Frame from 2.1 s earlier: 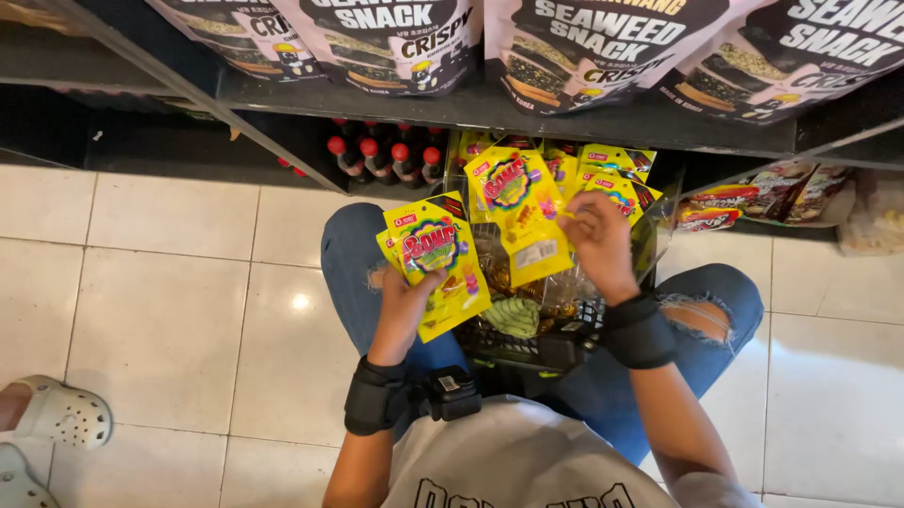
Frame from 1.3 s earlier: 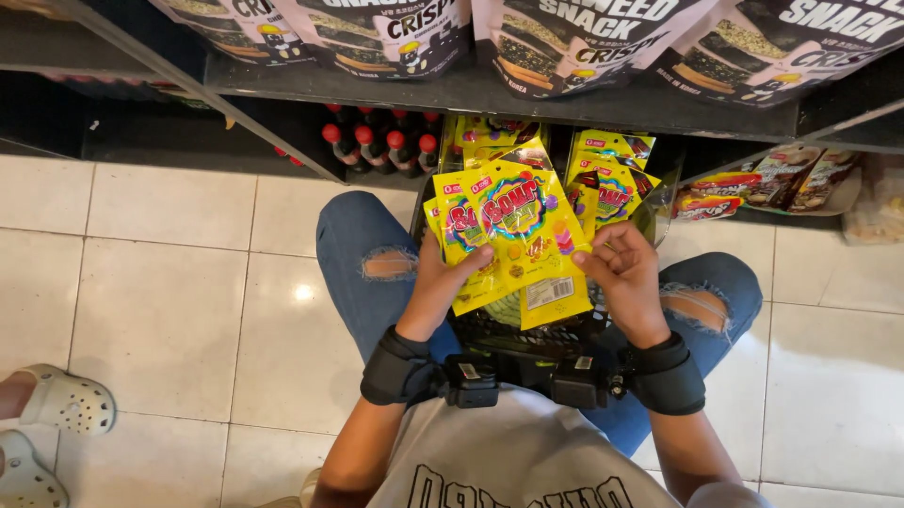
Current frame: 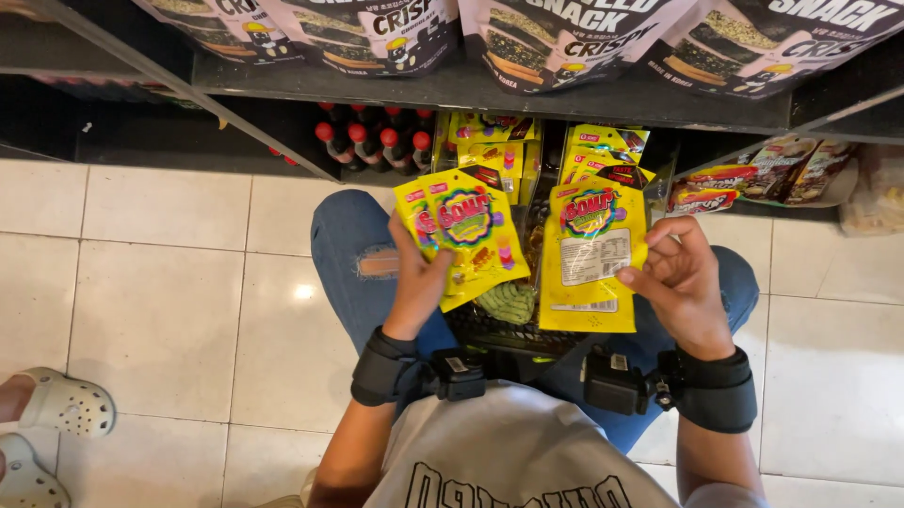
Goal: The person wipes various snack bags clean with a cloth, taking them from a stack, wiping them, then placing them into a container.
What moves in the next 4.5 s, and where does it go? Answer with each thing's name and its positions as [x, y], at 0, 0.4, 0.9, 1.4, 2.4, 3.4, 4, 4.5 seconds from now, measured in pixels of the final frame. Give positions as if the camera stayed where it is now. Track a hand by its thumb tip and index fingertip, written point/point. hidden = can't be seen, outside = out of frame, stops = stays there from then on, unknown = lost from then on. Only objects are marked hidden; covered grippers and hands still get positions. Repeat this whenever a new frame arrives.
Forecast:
bunch of yellow candy packets: [466, 237] [478, 239] [497, 231] [510, 243] [517, 242] [498, 227] [608, 235] [601, 227]
pair of yellow candy packets: [593, 254] [594, 250] [538, 241] [589, 227] [519, 246] [499, 231] hidden hidden
left hand: [448, 251]/[411, 199] [460, 259]/[411, 184] [492, 248]/[488, 214] [496, 252]/[492, 213] [502, 240]/[470, 192] [515, 235]/[468, 191] [596, 239]/[588, 214] [581, 236]/[574, 199]
right hand: [623, 276]/[652, 240] [613, 277]/[639, 240] [525, 290]/[512, 274] [543, 281]/[561, 265] [532, 249]/[542, 209] [546, 254]/[548, 206] [615, 252]/[640, 220] [623, 250]/[651, 216]

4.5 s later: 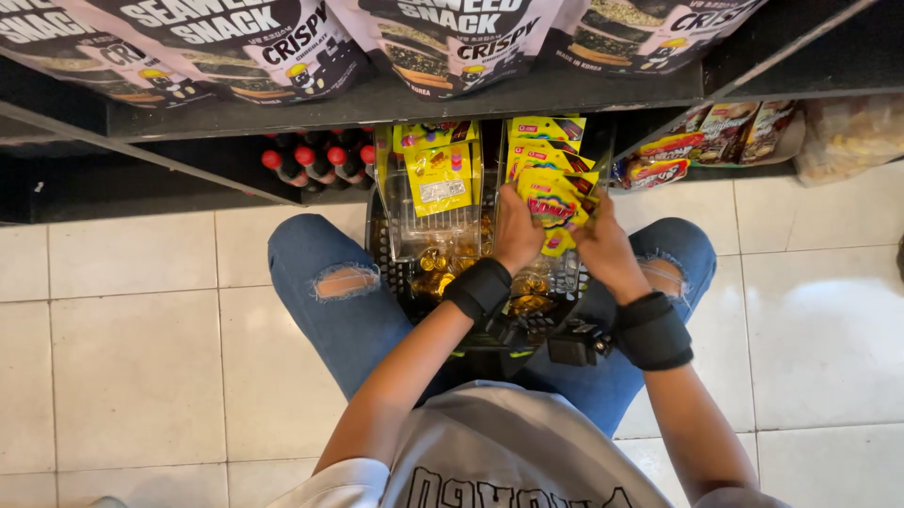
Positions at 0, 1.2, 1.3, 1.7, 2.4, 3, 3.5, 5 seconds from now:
bunch of yellow candy packets: [554, 206] [562, 186] [564, 182] [563, 176] [565, 175] [564, 168] [538, 180] [538, 180]
left hand: [532, 220]/[518, 185] [556, 204]/[503, 158] [561, 202]/[507, 153] [574, 190]/[508, 130] [572, 182]/[508, 131] [567, 182]/[520, 133] [451, 172]/[421, 153] [426, 164]/[416, 156]
right hand: [573, 227]/[595, 189] [538, 247]/[533, 245] [539, 244]/[534, 241] [541, 249]/[540, 245] [536, 253]/[523, 243] [529, 233]/[524, 224] [534, 242]/[522, 230] [450, 191]/[438, 152]

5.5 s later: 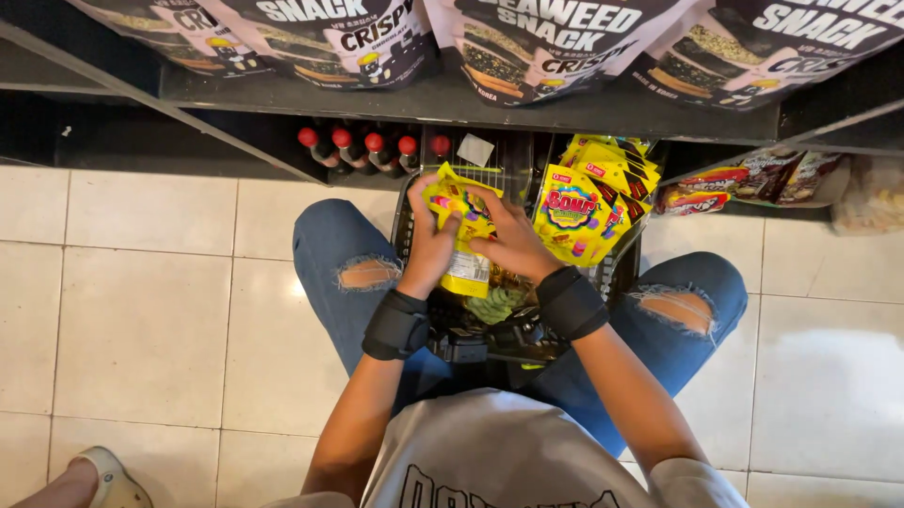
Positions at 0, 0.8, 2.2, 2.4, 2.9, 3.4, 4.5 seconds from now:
bunch of yellow candy packets: [463, 226] [478, 253] [483, 252] [481, 259] [501, 267] stops
left hand: [459, 214]/[437, 175] [459, 247]/[461, 199] [466, 247]/[467, 213] [459, 251]/[464, 218] [467, 266]/[470, 228] [465, 262]/[476, 227] [464, 269]/[479, 229]
right hand: [475, 249]/[472, 189] [521, 223]/[512, 192] [542, 229]/[516, 202] [518, 273]/[507, 223] [522, 278]/[539, 199] [553, 282]/[560, 287] [558, 291]/[536, 277]

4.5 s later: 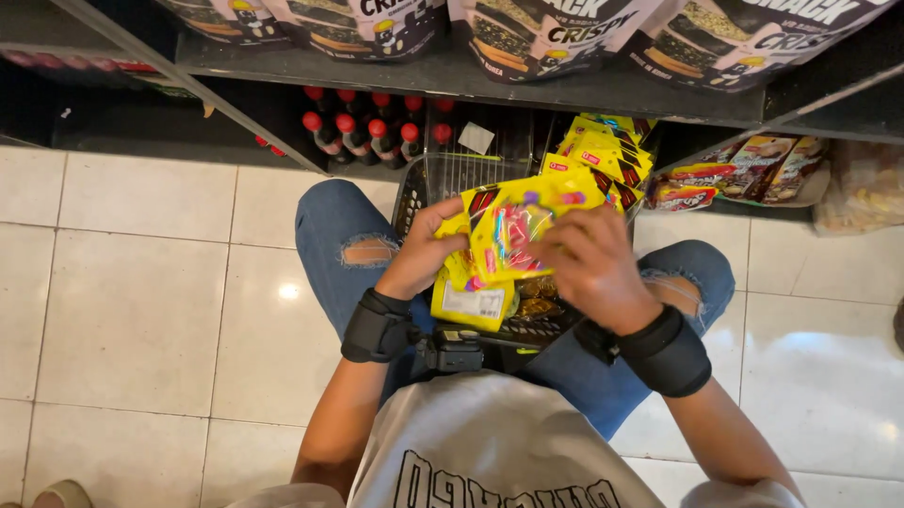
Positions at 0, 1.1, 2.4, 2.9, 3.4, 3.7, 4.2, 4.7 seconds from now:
bunch of yellow candy packets: [506, 240] [486, 223] [492, 243] [492, 232] [509, 252] [477, 231] [479, 229] [514, 249]
left hand: [468, 243]/[484, 205] [462, 223]/[464, 202] [473, 220]/[469, 202] [443, 195]/[443, 203] [454, 207]/[451, 210] [425, 203]/[429, 205] [467, 204]/[470, 194] [461, 206]/[494, 208]
right hand: [561, 260]/[541, 243] [603, 238]/[605, 205] [512, 273]/[498, 237] [575, 279]/[563, 243] [543, 247]/[544, 221] [589, 223]/[593, 203] [521, 293]/[499, 278] [530, 233]/[541, 207]

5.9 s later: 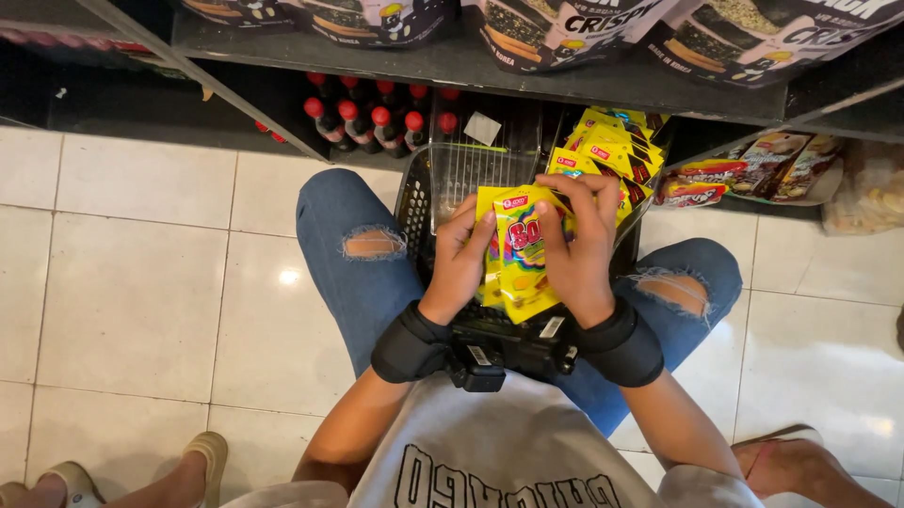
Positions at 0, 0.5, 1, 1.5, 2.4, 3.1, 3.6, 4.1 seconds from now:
bunch of yellow candy packets: [520, 250] [521, 252] [507, 232] [493, 237] [513, 301] [545, 224] [574, 234] [599, 224]
left hand: [494, 213]/[512, 207] [522, 242]/[523, 217] [470, 228]/[492, 192] [450, 193]/[444, 173] [508, 235]/[506, 248] [534, 263]/[526, 218] [576, 249]/[546, 214] [592, 257]/[564, 204]
right hand: [541, 207]/[546, 183] [544, 207]/[552, 192] [584, 239]/[583, 231] [587, 288]/[574, 276] [526, 274]/[520, 260] [594, 245]/[646, 204] [573, 264]/[603, 224] [600, 249]/[621, 223]

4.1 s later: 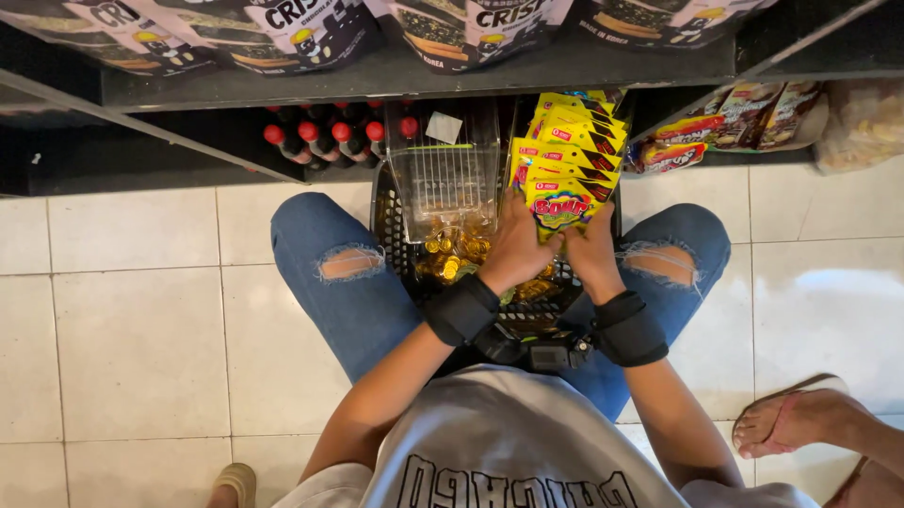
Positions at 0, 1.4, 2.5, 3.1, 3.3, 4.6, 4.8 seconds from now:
bunch of yellow candy packets: [562, 202] [567, 198] [570, 199] [556, 183] [549, 173] stops
left hand: [560, 237]/[522, 189] [546, 228]/[526, 174] [563, 230]/[534, 161] [563, 207]/[511, 140] [558, 193]/[503, 132] [550, 197]/[507, 139] [552, 196]/[499, 133]
right hand: [570, 225]/[586, 195] [578, 222]/[601, 191] [590, 214]/[590, 194] [592, 190]/[608, 180] [593, 176]/[608, 164] [565, 174]/[568, 119] [563, 172]/[606, 103]

